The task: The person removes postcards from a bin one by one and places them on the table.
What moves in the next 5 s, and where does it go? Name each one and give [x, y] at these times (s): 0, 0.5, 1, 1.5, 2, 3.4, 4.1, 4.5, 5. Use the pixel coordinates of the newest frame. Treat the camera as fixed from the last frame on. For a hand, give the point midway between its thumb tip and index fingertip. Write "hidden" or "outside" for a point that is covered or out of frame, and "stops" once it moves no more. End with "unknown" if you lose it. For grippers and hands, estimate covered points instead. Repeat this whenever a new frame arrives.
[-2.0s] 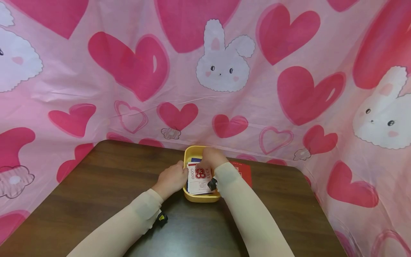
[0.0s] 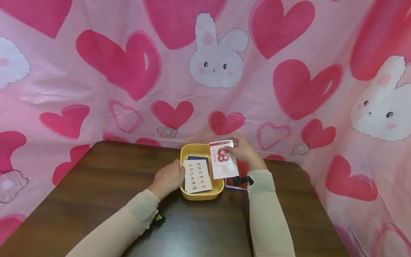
white postcard with red Good Luck emblem: [224, 160] [241, 154] [251, 163] [245, 170] [242, 172] stops
right hand: [224, 144] [244, 141] [254, 151] [248, 160] [247, 163] [244, 159] [218, 147] [202, 153] [197, 166]

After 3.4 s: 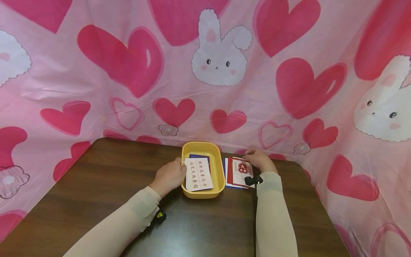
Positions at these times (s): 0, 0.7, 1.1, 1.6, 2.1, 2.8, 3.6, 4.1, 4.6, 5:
cream postcard with red calligraphy: [198, 174] [198, 174] [198, 174] [198, 174] [198, 174] [198, 168] [222, 149] [248, 157] [249, 167] [247, 172]
right hand: [245, 158] [220, 146] [204, 151] [199, 164] [199, 168] [202, 157] [228, 136] [251, 144] [254, 158] [252, 164]

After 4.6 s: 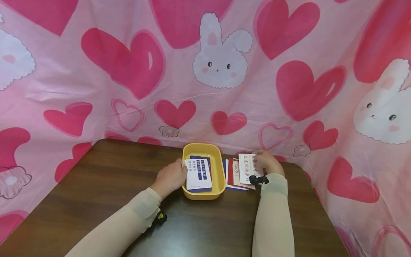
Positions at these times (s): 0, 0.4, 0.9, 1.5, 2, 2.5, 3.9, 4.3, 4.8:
white postcard with two blue text bars: [198, 173] [198, 173] [198, 173] [198, 173] [198, 173] [198, 173] [200, 171] [203, 167] [212, 158]
right hand: [255, 159] [253, 165] [252, 166] [245, 152] [215, 145] [203, 156] [201, 163] [204, 154] [214, 145]

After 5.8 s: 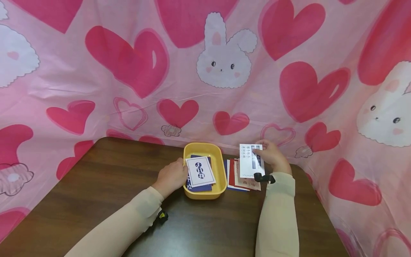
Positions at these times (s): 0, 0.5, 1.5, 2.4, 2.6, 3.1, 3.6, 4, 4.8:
white postcard with two blue text bars: [252, 161] [259, 169] [253, 174] stops
right hand: [255, 150] [262, 160] [256, 165] [251, 152] [245, 146] [219, 147] [204, 154] [200, 166] [203, 154]

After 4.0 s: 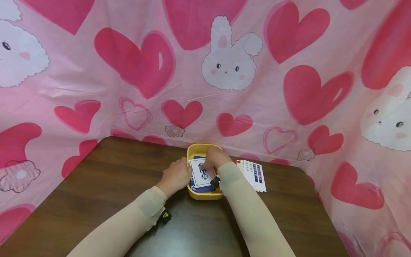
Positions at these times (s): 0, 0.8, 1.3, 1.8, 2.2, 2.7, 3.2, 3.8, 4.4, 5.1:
white bordered postcard with blue circles: [204, 173] [206, 167] [213, 159] [229, 154] [247, 156] [259, 166] [258, 172] stops
right hand: [203, 167] [206, 154] [214, 146] [232, 140] [250, 142] [264, 155] [262, 164] [258, 167] [258, 165] [234, 142]

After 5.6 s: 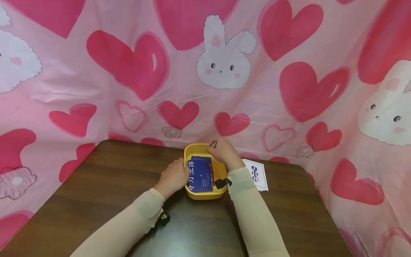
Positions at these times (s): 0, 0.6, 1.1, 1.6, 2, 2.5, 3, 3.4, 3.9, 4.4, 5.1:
blue postcard with large white calligraphy: [200, 176] [200, 176] [201, 175] [202, 167] [206, 164] [216, 157] [232, 151] [257, 158] [260, 167] [259, 172] [254, 173]
right hand: [209, 149] [197, 166] [200, 165] [203, 155] [208, 151] [218, 144] [235, 138] [257, 143] [262, 155] [260, 160] [257, 165]

